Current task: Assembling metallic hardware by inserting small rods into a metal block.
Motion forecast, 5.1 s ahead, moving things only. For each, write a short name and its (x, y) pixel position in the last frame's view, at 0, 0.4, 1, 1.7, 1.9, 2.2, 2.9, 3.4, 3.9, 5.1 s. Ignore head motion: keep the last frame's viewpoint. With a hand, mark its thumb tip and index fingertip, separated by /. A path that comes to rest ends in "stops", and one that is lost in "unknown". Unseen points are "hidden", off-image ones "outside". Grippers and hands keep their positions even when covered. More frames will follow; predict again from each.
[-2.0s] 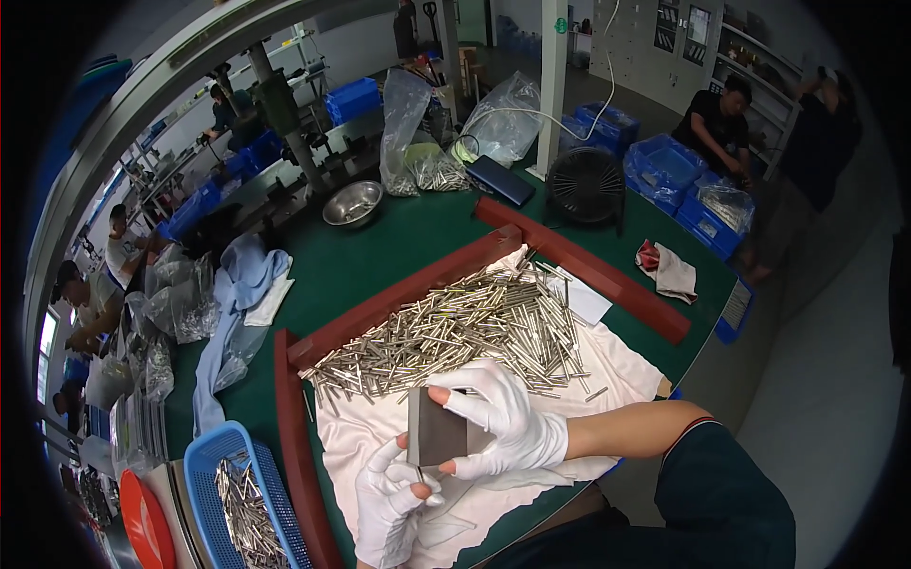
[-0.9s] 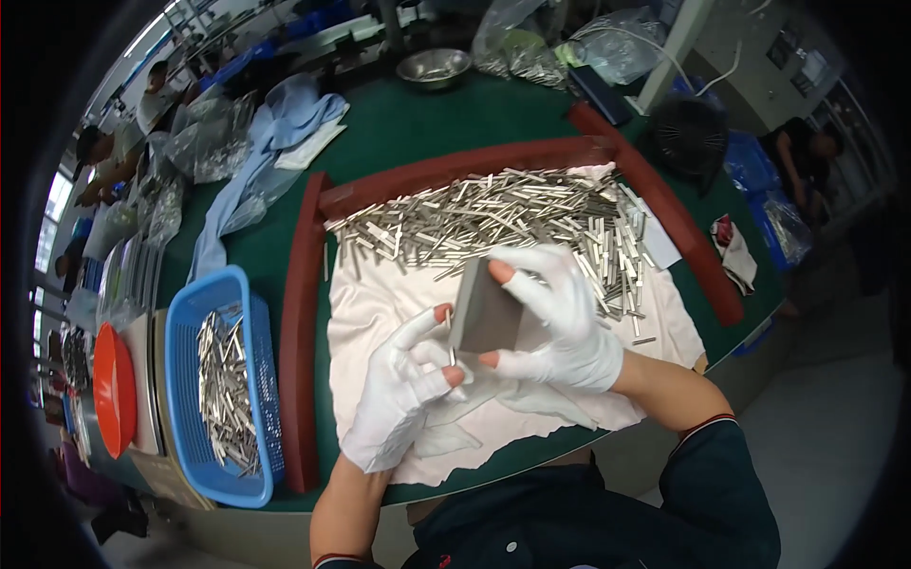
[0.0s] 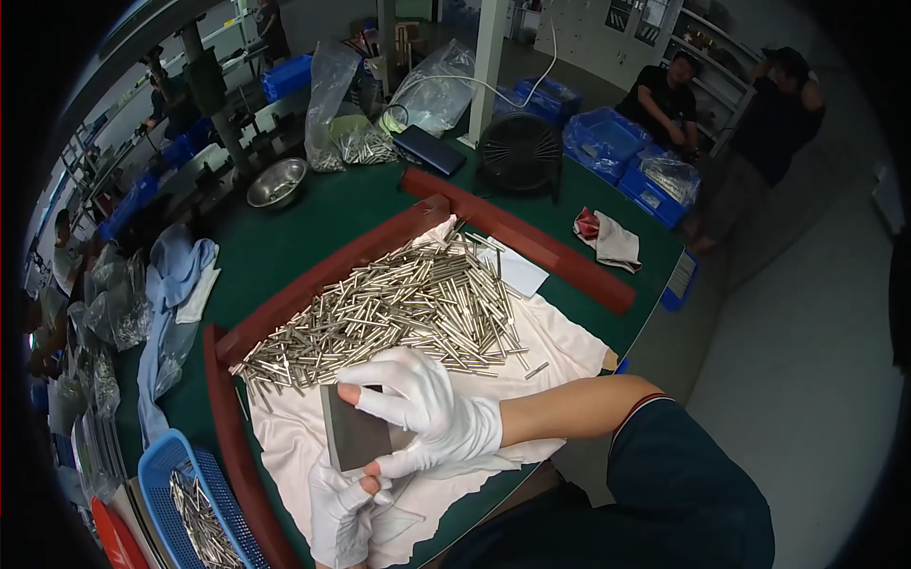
left hand: (366, 477)/(352, 431) (368, 472)/(347, 439) (368, 462)/(344, 426) (385, 445)/(365, 409) (387, 444)/(367, 410) (388, 444)/(368, 410) (392, 436)/(376, 402) (394, 437)/(377, 405) unknown

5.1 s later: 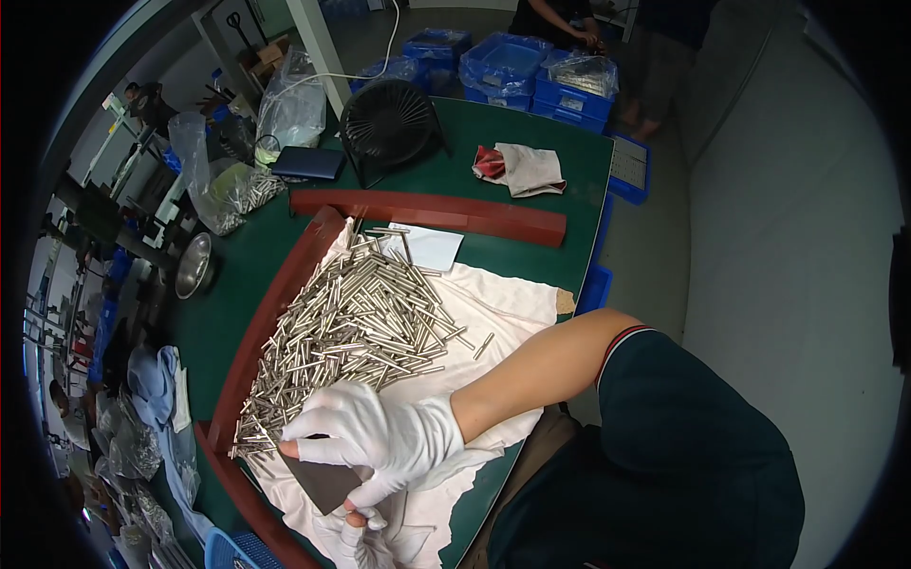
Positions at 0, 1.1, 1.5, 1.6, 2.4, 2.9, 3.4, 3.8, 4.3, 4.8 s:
dark grey rectangular block: (320, 477) (324, 475) (317, 456) (310, 421) (332, 420) (330, 413) (324, 457) (328, 485) (316, 466) (318, 469)
small silver metal rod: hidden hidden hidden (339, 477) (341, 467) (345, 455) (347, 474) (349, 489) (352, 505) (348, 514)
right hand: (353, 501)/(287, 445) (356, 497)/(289, 446) (357, 478)/(287, 415) (353, 457)/(281, 393) (374, 435)/(306, 396) (370, 431)/(306, 385) (370, 474)/(289, 432) (357, 507)/(291, 454) (353, 495)/(284, 432) (354, 497)/(286, 435)

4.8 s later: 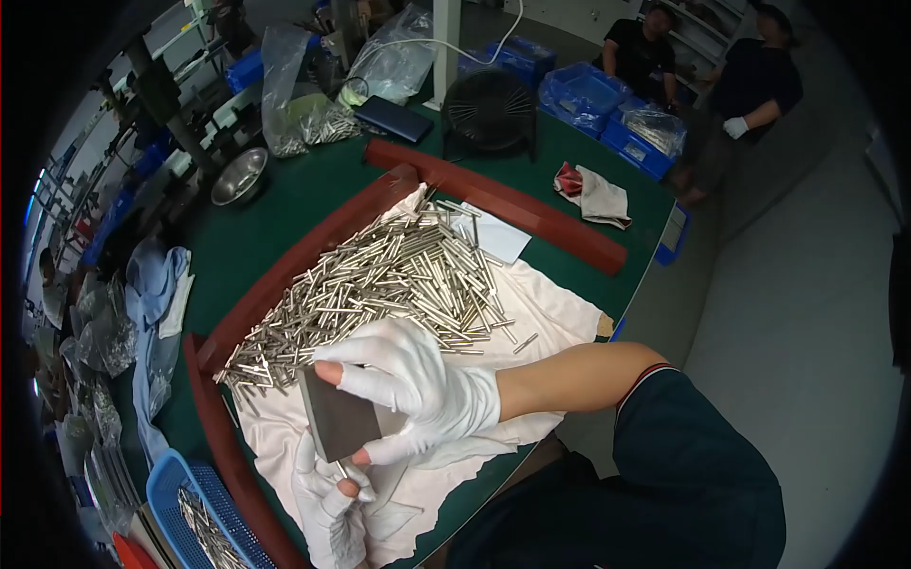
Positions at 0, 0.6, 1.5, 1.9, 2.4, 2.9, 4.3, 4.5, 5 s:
dark grey rectangular block: (340, 413) (348, 379) (345, 417) (341, 421) (339, 422) (337, 425) (347, 383) (343, 402) (345, 391)
small silver metal rod: (342, 469) (340, 427) hidden hidden hidden hidden (341, 426) (358, 433) (346, 425)
left hand: (350, 482)/(313, 421) (355, 460)/(326, 401) (355, 466)/(320, 412) (349, 462)/(313, 412) (356, 467)/(323, 414) (366, 464)/(325, 411) (368, 458)/(330, 406) stops
right hand: (363, 454)/(323, 365) (382, 412)/(327, 334) (366, 441)/(314, 371) (365, 448)/(314, 383) (366, 448)/(314, 379) (376, 443)/(323, 389) (381, 416)/(326, 355) (381, 430)/(323, 367) (382, 422)/(324, 370)

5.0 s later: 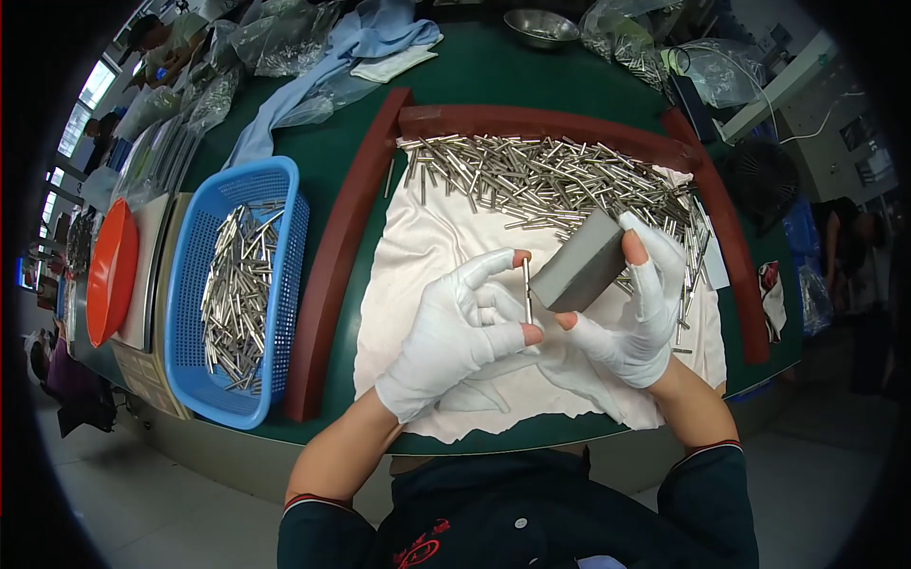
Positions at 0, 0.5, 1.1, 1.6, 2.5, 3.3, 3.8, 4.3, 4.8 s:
dark grey rectangular block: (579, 263) (577, 271) (567, 270) (574, 261) (558, 268) (566, 276) (585, 256) (566, 262) (597, 260)
small silver metal rod: (528, 290) (526, 289) (523, 291) (516, 274) hidden (532, 319) (512, 278) (520, 275) (544, 285)
left hand: (533, 338)/(521, 259) (531, 338)/(520, 259) (529, 334)/(515, 255) (522, 315)/(510, 244) (542, 337)/(538, 274) (549, 343)/(544, 280) (515, 316)/(506, 251) (520, 312)/(515, 251) (545, 315)/(545, 247)
right hand: (558, 314)/(611, 234) (561, 314)/(608, 241) (563, 312)/(604, 240) (565, 309)/(605, 218) (546, 321)/(595, 224) (549, 324)/(589, 229) (566, 306)/(615, 218) (551, 309)/(592, 217) (588, 301)/(624, 223)

